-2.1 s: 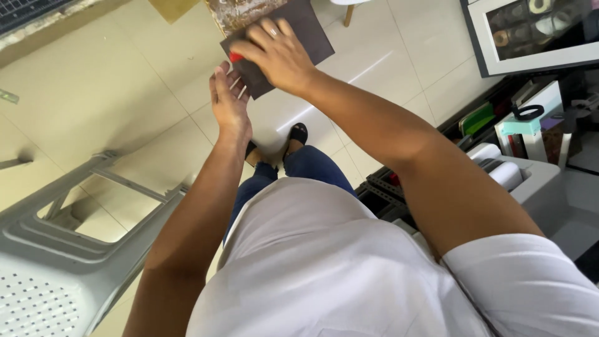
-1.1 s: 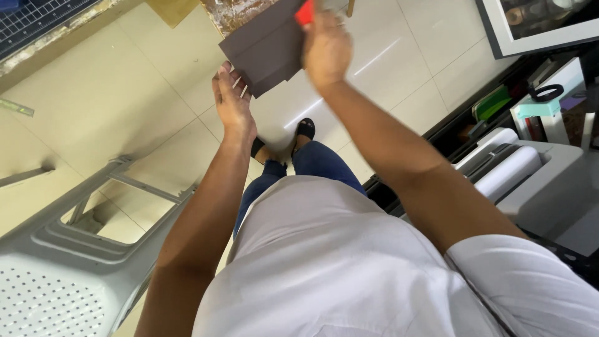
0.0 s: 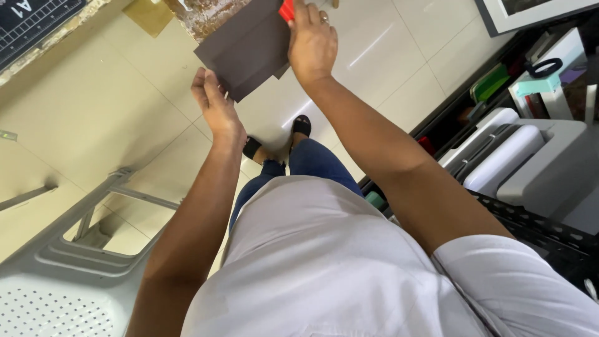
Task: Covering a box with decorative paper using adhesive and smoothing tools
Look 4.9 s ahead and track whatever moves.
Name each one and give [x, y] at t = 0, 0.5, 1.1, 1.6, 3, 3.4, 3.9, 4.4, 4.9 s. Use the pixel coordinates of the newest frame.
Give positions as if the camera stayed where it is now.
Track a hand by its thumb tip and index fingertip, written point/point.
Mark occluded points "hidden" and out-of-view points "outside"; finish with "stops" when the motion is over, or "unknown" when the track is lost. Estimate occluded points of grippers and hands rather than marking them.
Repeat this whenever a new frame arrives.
red plastic squeegee: [287, 10] [252, 46] [302, 55] [315, 49] [285, 33] [266, 5] [237, 35] [292, 22] [269, 8]
dark brown covering paper: [248, 51] [241, 51] [251, 34] [226, 56] [247, 37] [250, 39] [226, 46] [251, 48] [247, 48]
left hand: [208, 74]/[204, 69] [212, 72]/[208, 67] [252, 57]/[263, 43] [278, 31]/[290, 23] [270, 70]/[258, 44] [270, 66]/[254, 43] [271, 61]/[248, 45] [261, 69]/[236, 55] [259, 70]/[222, 65]
right hand: [282, 29]/[286, 2] [267, 58]/[261, 30] [297, 48]/[294, 39] [309, 49]/[302, 30] [291, 19]/[276, 16] [273, 6]/outside [245, 32]/[230, 25] [298, 16]/[285, 9] [273, 8]/[263, 1]

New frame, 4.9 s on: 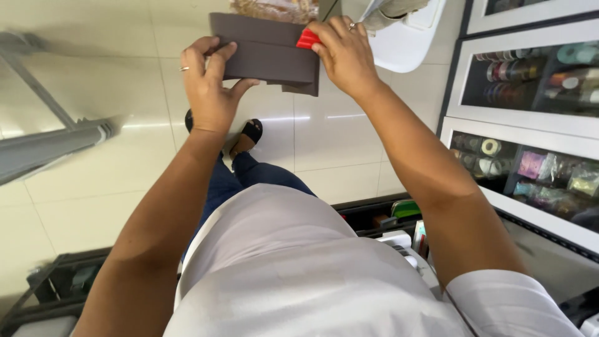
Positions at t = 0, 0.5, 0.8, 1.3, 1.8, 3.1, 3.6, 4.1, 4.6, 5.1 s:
red plastic squeegee: [308, 38] [246, 29] [222, 26] [324, 57] [309, 44] [243, 49] [301, 61] [225, 23] [282, 54] [323, 56]
dark brown covering paper: [266, 52] [241, 55] [238, 56] [271, 53] [264, 48] [282, 53] [267, 52] [249, 57] [261, 49] [270, 50]
left hand: [262, 78]/[232, 46] [258, 76]/[207, 44] [259, 77]/[207, 47] [255, 79]/[223, 50] [221, 85]/[223, 49] [218, 70]/[226, 47] [211, 69]/[224, 45] [210, 73]/[224, 46] stops
right hand: [311, 42]/[307, 29] [257, 34]/[244, 15] [235, 32]/[220, 12] [324, 62]/[336, 37] [303, 60]/[322, 33] [253, 63]/[265, 39] [295, 69]/[307, 46] [250, 34]/[226, 16] [294, 68]/[293, 40] [310, 71]/[326, 51]

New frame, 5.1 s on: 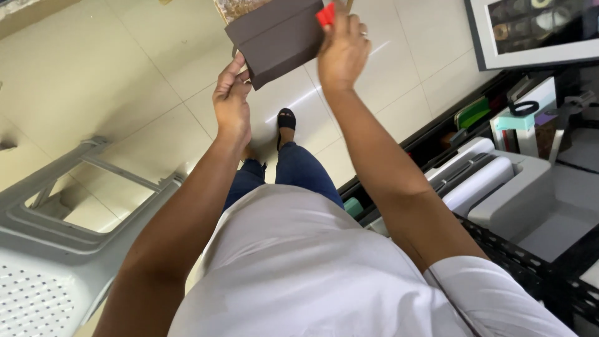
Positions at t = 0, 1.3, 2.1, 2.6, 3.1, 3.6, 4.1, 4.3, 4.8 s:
red plastic squeegee: [326, 15] [244, 43] [340, 36] [348, 9] [317, 44] [298, 5] outside stops
dark brown covering paper: [279, 39] [295, 31] [287, 37] [287, 27] [283, 27] [286, 29] [286, 28] [274, 36] [275, 37]
left hand: [245, 89]/[240, 59] [247, 90]/[240, 59] [259, 71]/[227, 48] [301, 60]/[297, 37] [301, 57]/[297, 37] [299, 58]/[297, 38] [297, 56]/[285, 39] [297, 57]/[283, 44] [294, 61]/[282, 40]
right hand: [320, 36]/[327, 8] [264, 50]/[265, 19] [341, 25]/[345, 11] [355, 11]/outside [337, 24]/[319, 23] outside unknown

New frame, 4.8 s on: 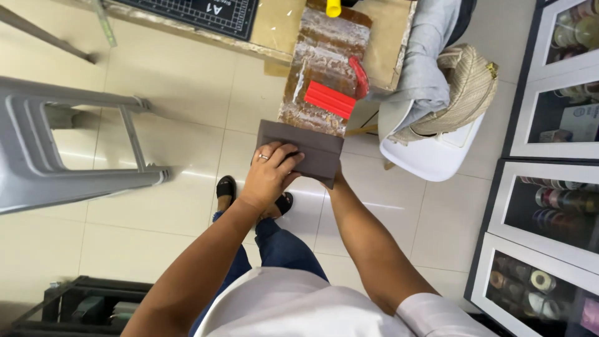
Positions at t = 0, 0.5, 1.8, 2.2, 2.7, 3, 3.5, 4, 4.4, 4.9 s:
dark brown covering paper: [304, 152] [304, 160] [290, 149] [294, 152] [295, 148] [296, 152] [293, 152] [297, 161] [308, 164] [247, 170]
glue roller with yellow handle: [333, 7] [333, 7] outside outside outside outside outside [438, 7] [516, 161] [499, 171]
left hand: [301, 176]/[302, 158] [274, 181]/[260, 141] [293, 198]/[328, 182] [293, 196]/[327, 183] [301, 182]/[321, 184] [304, 184]/[324, 185] [310, 185]/[335, 180] [343, 188]/[360, 176] [346, 195]/[367, 163] [246, 176]/[266, 145]
right hand: [331, 135]/[323, 136] [341, 158]/[345, 156] outside outside outside outside outside [418, 34]/[428, 18] [489, 186]/[503, 173] [479, 202]/[506, 189]

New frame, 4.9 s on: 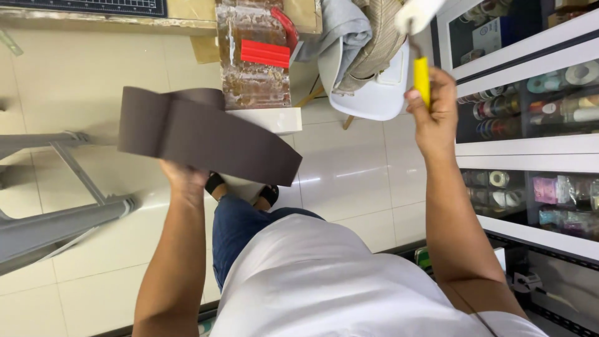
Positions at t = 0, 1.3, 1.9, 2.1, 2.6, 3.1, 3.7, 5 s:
dark brown covering paper: [206, 136] [269, 129] [128, 140] [155, 153] [208, 128] [209, 125] [216, 123] [216, 122]
white box: [273, 120] [273, 120] [273, 120] [273, 120] [261, 116] stops
glue roller with yellow handle: [420, 60] [393, 117] [397, 113] [344, 131] [319, 131] [312, 128] [276, 129] [342, 132]
left hand: [207, 141]/[217, 110] [319, 151]/[299, 168] [223, 192]/[216, 180] [250, 171]/[225, 147] [248, 137]/[216, 117] [250, 135]/[225, 126] [250, 133]/[218, 109] [249, 133]/[215, 109]
right hand: [413, 90]/[429, 69] [397, 134]/[404, 118] [398, 132]/[406, 116] [356, 143]/[353, 129] [335, 136]/[327, 127] [324, 132]/[315, 123] [299, 133]/[289, 125] [353, 136]/[346, 124]

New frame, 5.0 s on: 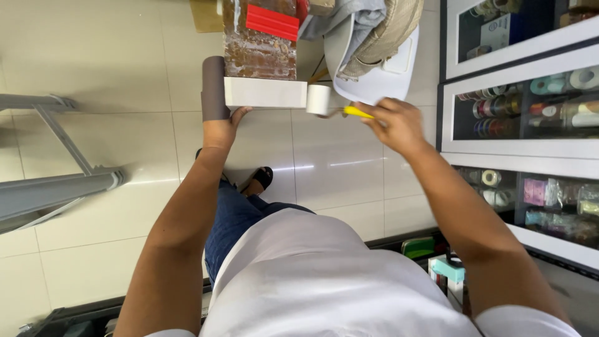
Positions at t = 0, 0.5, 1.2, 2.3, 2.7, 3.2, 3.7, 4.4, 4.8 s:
white box: [266, 93] [264, 91] [263, 90] [283, 95] [282, 95] [279, 94] [276, 94] [275, 94] [272, 90]
glue roller with yellow handle: [347, 110] [351, 108] [317, 110] [232, 100] [224, 110] [224, 98] [225, 120] [279, 96] [293, 96]
left hand: [248, 104]/[214, 75] [249, 105]/[211, 77] [250, 105]/[212, 75] [255, 111]/[237, 89] [255, 113]/[241, 93] [253, 108]/[238, 92] [244, 108]/[236, 95] [255, 112]/[237, 91] [252, 111]/[232, 86]
right hand: [359, 115]/[353, 101] [365, 116]/[361, 103] [332, 120]/[329, 106] [232, 133]/[236, 110] [225, 137]/[229, 114] [224, 131]/[230, 107] [228, 146]/[233, 122] [278, 133]/[284, 111] [293, 130]/[298, 111]

